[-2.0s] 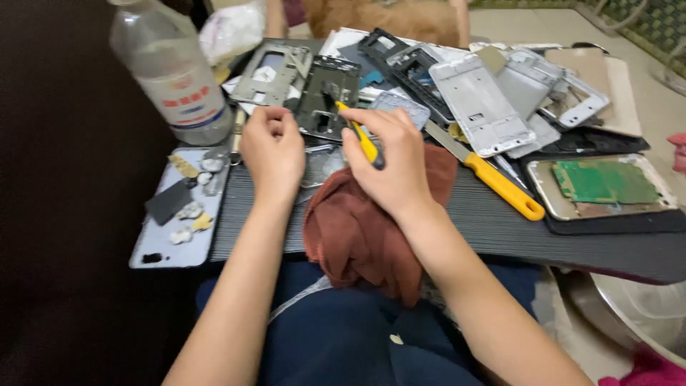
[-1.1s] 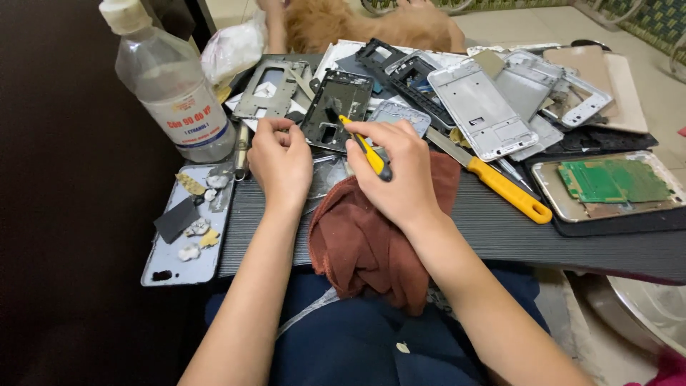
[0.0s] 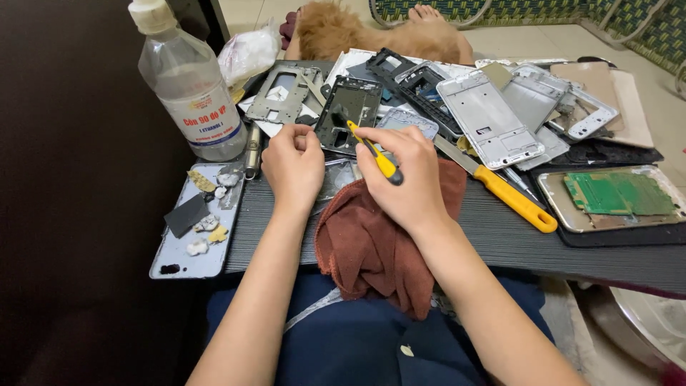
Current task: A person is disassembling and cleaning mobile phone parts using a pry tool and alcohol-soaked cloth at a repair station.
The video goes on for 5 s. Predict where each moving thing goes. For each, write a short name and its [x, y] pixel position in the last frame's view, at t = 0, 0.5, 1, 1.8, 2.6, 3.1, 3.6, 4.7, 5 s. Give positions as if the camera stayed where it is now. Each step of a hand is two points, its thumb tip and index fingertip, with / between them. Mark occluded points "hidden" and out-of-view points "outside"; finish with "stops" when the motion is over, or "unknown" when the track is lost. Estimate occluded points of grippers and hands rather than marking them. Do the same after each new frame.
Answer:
yellow and black handled brush: [367, 145] [365, 154] [360, 135] [357, 140] [365, 141] [364, 134] [363, 136] [367, 137] [367, 130]
left hand: [306, 139]/[311, 136] [304, 139]/[312, 137] [307, 129]/[312, 142] [312, 121]/[313, 135] stops
right hand: [364, 147]/[354, 131] [366, 156]/[353, 142] [353, 135]/[346, 125] [336, 137]/[354, 148] [342, 136]/[357, 146] [347, 127]/[359, 145] [341, 131]/[355, 146] [344, 127]/[359, 148] [348, 123]/[357, 130]

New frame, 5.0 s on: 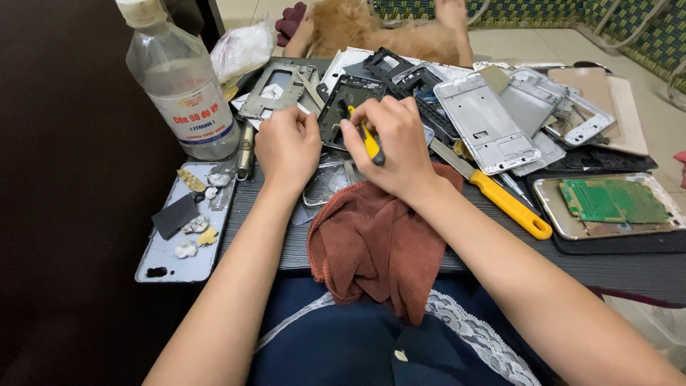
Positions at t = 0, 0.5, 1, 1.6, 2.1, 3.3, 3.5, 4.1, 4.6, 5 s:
yellow and black handled brush: [362, 129] [369, 113] [363, 110] [365, 110] [363, 111] [364, 118] stops
right hand: [342, 121]/[352, 129] [349, 120]/[355, 123] [349, 116]/[349, 105] [355, 115]/[351, 103] [359, 118]/[349, 108] [361, 122]/[348, 115] [360, 122]/[350, 112] [361, 126]/[349, 118] [361, 127]/[352, 120] [362, 126]/[353, 121]

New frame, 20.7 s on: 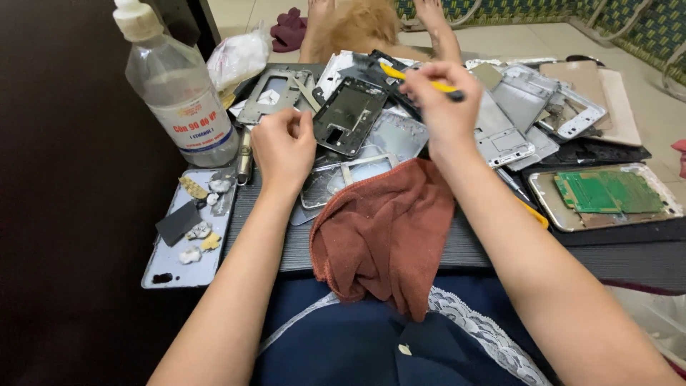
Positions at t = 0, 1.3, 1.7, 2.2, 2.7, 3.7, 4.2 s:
yellow and black handled brush: [411, 78] [401, 102] [401, 102] [408, 95] [407, 102] [411, 99] [413, 96]
right hand: [409, 77]/[413, 75] [444, 64]/[446, 71] [446, 63]/[445, 71] [459, 60]/[453, 65] [451, 69]/[447, 71] [457, 66]/[456, 73] [458, 67]/[458, 74]

